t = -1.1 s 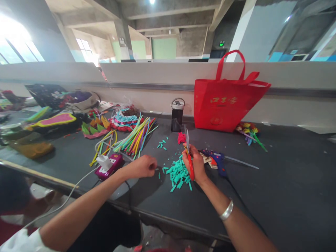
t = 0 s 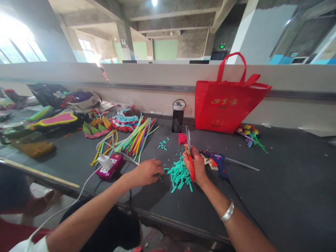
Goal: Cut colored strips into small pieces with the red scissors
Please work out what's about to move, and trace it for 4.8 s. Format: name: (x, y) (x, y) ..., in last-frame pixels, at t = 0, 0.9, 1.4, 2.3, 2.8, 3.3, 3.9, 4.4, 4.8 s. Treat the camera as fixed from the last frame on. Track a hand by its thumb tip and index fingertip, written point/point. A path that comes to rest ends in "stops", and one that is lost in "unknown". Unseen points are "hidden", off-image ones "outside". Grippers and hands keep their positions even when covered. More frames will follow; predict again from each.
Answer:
short teal strip piece: (161, 177) (162, 149) (165, 148) hidden hidden hidden hidden hidden hidden
short teal strip piece: hidden hidden hidden (167, 158) (167, 154) (162, 142) hidden hidden hidden
short teal strip piece: hidden hidden hidden (163, 171) (163, 171) (163, 171) (165, 171) (175, 161) (184, 153)
left hand: (157, 176)/(161, 179) (165, 152)/(163, 149) (164, 150)/(164, 149) (167, 160)/(166, 157) (169, 153)/(168, 153) (160, 143)/(163, 140) (160, 174)/(160, 175) (171, 146)/(174, 146) (184, 155)/(183, 156)

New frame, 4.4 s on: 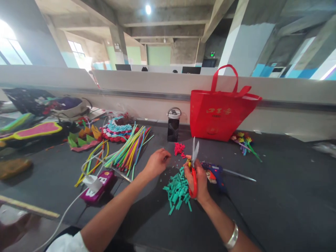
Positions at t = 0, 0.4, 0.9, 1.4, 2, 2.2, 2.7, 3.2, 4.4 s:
red-handled scissors: (194, 169) (192, 170) (190, 172) (179, 178) (179, 178) (179, 178) (179, 179) (179, 178) (192, 172)
short teal strip piece: (173, 177) (182, 168) (175, 160) (174, 160) (173, 159) (174, 160) (173, 161) (174, 161) (182, 171)
left hand: (169, 159)/(171, 160) (183, 171)/(181, 171) (175, 163)/(174, 165) (174, 162)/(172, 162) (173, 162)/(174, 163) (174, 163)/(174, 164) (174, 163)/(174, 163) (174, 163)/(174, 165) (181, 174)/(180, 173)
right hand: (188, 166)/(187, 157) (187, 167)/(185, 158) (184, 169)/(185, 159) (180, 177)/(177, 163) (180, 175)/(177, 165) (179, 176)/(177, 165) (179, 177)/(177, 166) (180, 177)/(177, 165) (186, 169)/(186, 160)

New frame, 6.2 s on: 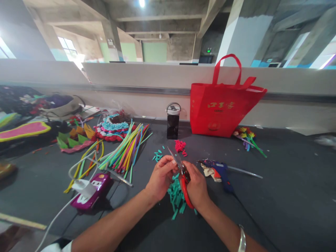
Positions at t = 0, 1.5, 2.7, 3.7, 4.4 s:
red-handled scissors: (182, 176) (197, 171) (182, 176) (182, 177) (192, 172)
short teal strip piece: (176, 157) (186, 169) (175, 157) stops
left hand: (176, 162)/(175, 163) (185, 171)/(184, 171) (176, 163)/(175, 164) (174, 162)/(173, 162) (175, 163)/(175, 165)
right hand: (185, 175)/(181, 163) (190, 168)/(190, 159) (184, 175)/(180, 164) (185, 175)/(180, 164) (187, 168)/(187, 162)

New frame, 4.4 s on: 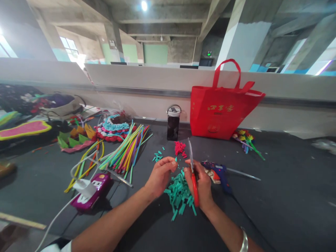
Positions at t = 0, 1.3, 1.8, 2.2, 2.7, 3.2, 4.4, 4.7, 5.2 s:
red-handled scissors: (193, 174) (183, 177) (183, 174) (195, 166) (195, 166) (194, 165) (184, 174) (184, 174) (193, 171)
short teal strip piece: (176, 160) (173, 156) (175, 158) (158, 156) hidden hidden hidden hidden hidden
short teal strip piece: hidden hidden hidden hidden (182, 171) (180, 167) (177, 154) stops
left hand: (176, 164)/(176, 166) (174, 162)/(172, 163) (176, 162)/(174, 164) (163, 158)/(163, 156) (183, 171)/(181, 172) (181, 164)/(181, 165) (179, 159)/(177, 159) stops
right hand: (187, 170)/(187, 163) (185, 176)/(181, 164) (186, 174)/(181, 165) (191, 165)/(191, 160) (192, 165)/(192, 159) (191, 164)/(191, 158) (186, 174)/(183, 162) (187, 174)/(182, 163) (189, 168)/(188, 161)

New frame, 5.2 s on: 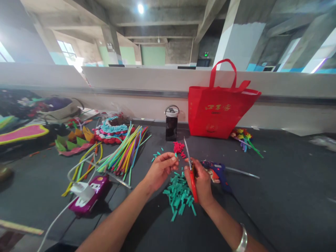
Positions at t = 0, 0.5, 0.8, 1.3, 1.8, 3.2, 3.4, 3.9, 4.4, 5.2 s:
red-handled scissors: (191, 171) (192, 171) (198, 166) (185, 171) (183, 173) (183, 175) (182, 175) (183, 175) (192, 170) (198, 168)
short teal strip piece: (176, 155) (182, 168) (185, 169) (173, 153) (175, 153) (174, 156) (174, 156) (176, 156) (178, 157) (180, 163)
left hand: (176, 159)/(176, 159) (183, 171)/(183, 173) (185, 170)/(184, 168) (175, 157)/(174, 158) (176, 159)/(175, 160) (176, 159)/(174, 160) (176, 159)/(175, 160) (177, 160)/(175, 161) (179, 162)/(178, 165) (181, 164)/(181, 165)
right hand: (187, 168)/(186, 161) (186, 169)/(186, 159) (189, 165)/(191, 156) (183, 169)/(184, 159) (184, 173)/(180, 162) (185, 175)/(180, 166) (184, 174)/(179, 167) (185, 174)/(180, 165) (187, 169)/(186, 162) (190, 166)/(190, 158)

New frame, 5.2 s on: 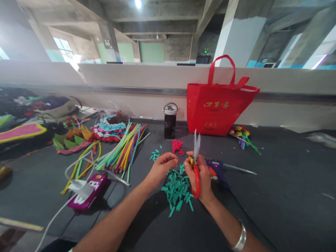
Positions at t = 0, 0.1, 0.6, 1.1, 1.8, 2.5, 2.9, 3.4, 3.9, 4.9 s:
red-handled scissors: (196, 165) (195, 165) (194, 167) (180, 172) (182, 172) (182, 172) (184, 170) (182, 171) (184, 170) (188, 166)
short teal strip piece: (178, 161) (182, 166) (181, 165) (168, 150) (170, 153) (171, 153) (169, 150) (170, 151) (169, 150) hidden
left hand: (179, 162)/(179, 163) (182, 166)/(181, 166) (182, 168)/(180, 169) (171, 154)/(170, 156) (173, 155)/(172, 157) (172, 156)/(172, 157) (170, 154)/(171, 157) (172, 154)/(173, 158) (170, 153)/(170, 157) (167, 173)/(168, 173)
right hand: (188, 163)/(188, 155) (188, 163)/(188, 155) (187, 164)/(187, 155) (183, 171)/(179, 156) (184, 171)/(180, 159) (184, 172)/(179, 160) (183, 170)/(179, 160) (184, 171)/(180, 159) (184, 170)/(180, 162) (187, 165)/(185, 158)

